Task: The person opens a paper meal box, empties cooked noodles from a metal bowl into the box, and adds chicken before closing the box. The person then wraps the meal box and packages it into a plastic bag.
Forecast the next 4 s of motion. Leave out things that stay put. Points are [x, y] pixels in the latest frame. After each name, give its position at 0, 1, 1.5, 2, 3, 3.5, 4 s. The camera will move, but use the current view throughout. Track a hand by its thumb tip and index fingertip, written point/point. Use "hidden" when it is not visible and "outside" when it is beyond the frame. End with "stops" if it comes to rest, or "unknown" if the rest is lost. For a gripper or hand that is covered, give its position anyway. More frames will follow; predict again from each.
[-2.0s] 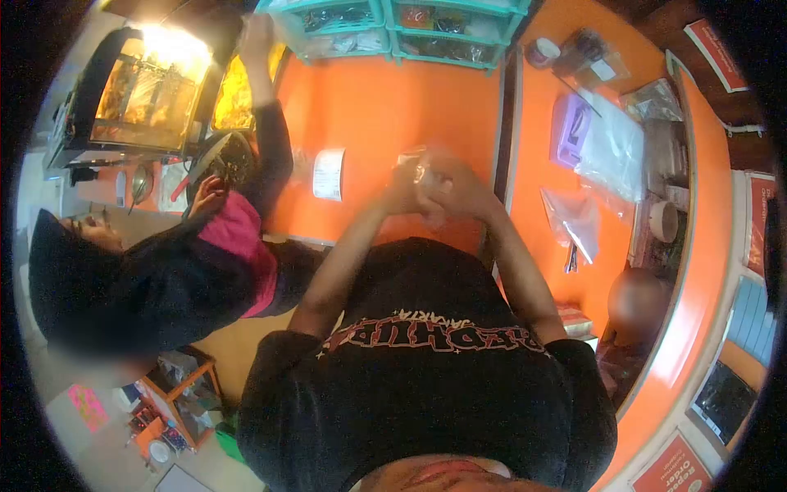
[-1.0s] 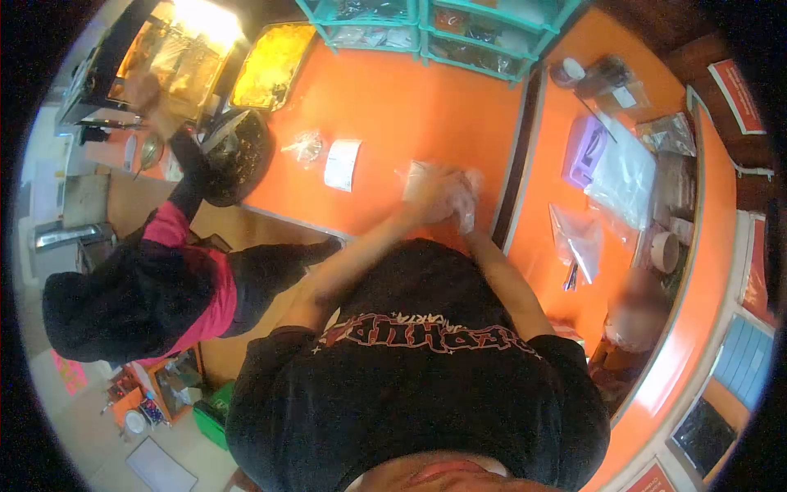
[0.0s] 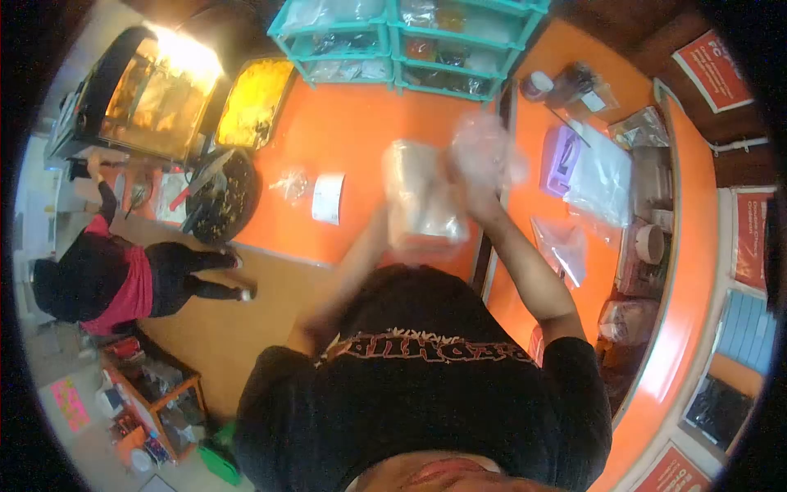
brown paper meal box: [422, 197] [444, 228] [435, 233] [425, 237] [422, 229] [419, 222] [418, 229]
clear plastic carrier bag: [461, 166] [423, 233] [426, 231] [429, 221] [439, 215] stops
left hand: [398, 181]/[422, 181] [554, 91]/[545, 75] [525, 131]/[523, 128] [406, 231]/[408, 224] [412, 209]/[416, 213] [427, 234]/[433, 225] [416, 218]/[416, 213]
right hand: [436, 165]/[437, 167] [421, 244]/[410, 236] [421, 226]/[418, 223] [426, 217]/[418, 202] [434, 209]/[436, 202] [433, 209]/[436, 204] [434, 209]/[429, 214]

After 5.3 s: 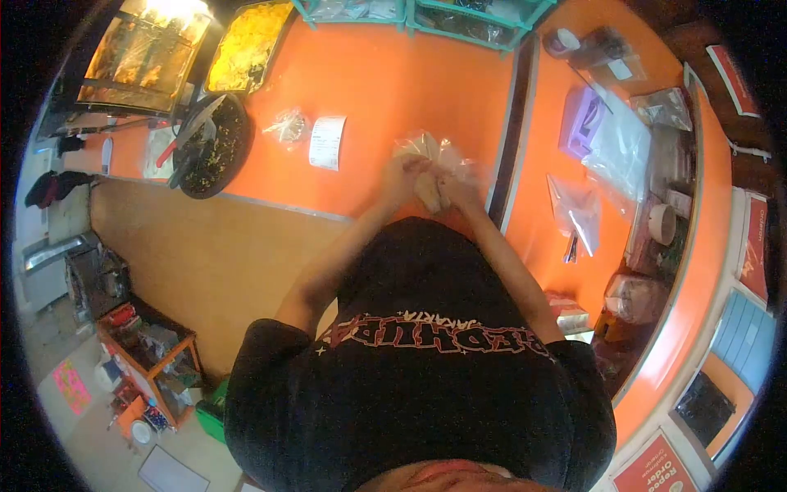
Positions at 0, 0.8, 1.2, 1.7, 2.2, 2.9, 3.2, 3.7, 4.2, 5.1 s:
brown paper meal box: [429, 182] [426, 177] [426, 177] [426, 177] [414, 166] [420, 178] [418, 177] [419, 189] [433, 199] [457, 218]
clear plastic carrier bag: [440, 167] [442, 168] [441, 173] [431, 173] [419, 167] [419, 182] [418, 184] [423, 198] [434, 211] [452, 234]
white paper receipt: [326, 143] [326, 143] [326, 143] [326, 143] [326, 143] [345, 161] [352, 166] [394, 178] [406, 186] [430, 203]
small metal stapler: [572, 247] [572, 247] [572, 247] [572, 247] [572, 247] [572, 247] [572, 247] [572, 247] [572, 247] [470, 180]
left hand: [427, 165]/[426, 161] [366, 120]/[356, 114] [275, 130]/[265, 125] [280, 118]/[276, 123] [309, 133]/[292, 122] [334, 160]/[335, 164] [341, 161]/[342, 165] [379, 176]/[372, 176] [527, 231]/[533, 231] [468, 186]/[470, 175]
right hand: [435, 181]/[442, 169] [452, 164]/[449, 164] [470, 162]/[468, 155] [446, 179]/[449, 169] [441, 179]/[443, 174] [415, 156]/[428, 150] [415, 156]/[424, 158] [420, 160]/[423, 158] [418, 204]/[421, 202] [454, 189]/[451, 187]

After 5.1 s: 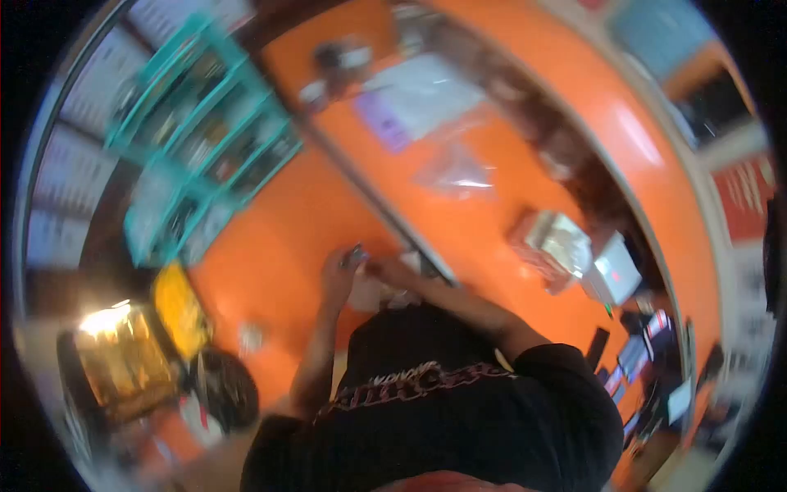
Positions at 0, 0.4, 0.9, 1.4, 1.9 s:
brown paper meal box: [393, 277] [378, 284] [375, 296] stops
clear plastic carrier bag: [398, 290] [389, 291] [384, 295] [389, 293] [382, 292]
small metal stapler: [354, 256] [342, 293] [346, 283] [312, 292] [301, 313]
left hand: [361, 258]/[356, 251] [351, 295]/[344, 286] [349, 283]/[350, 280] [325, 292]/[322, 286] [258, 337]/[243, 339]
right hand: [365, 267]/[363, 267] [360, 282]/[364, 279] [363, 277]/[365, 273] [377, 271]/[371, 265] [394, 289]/[381, 274]

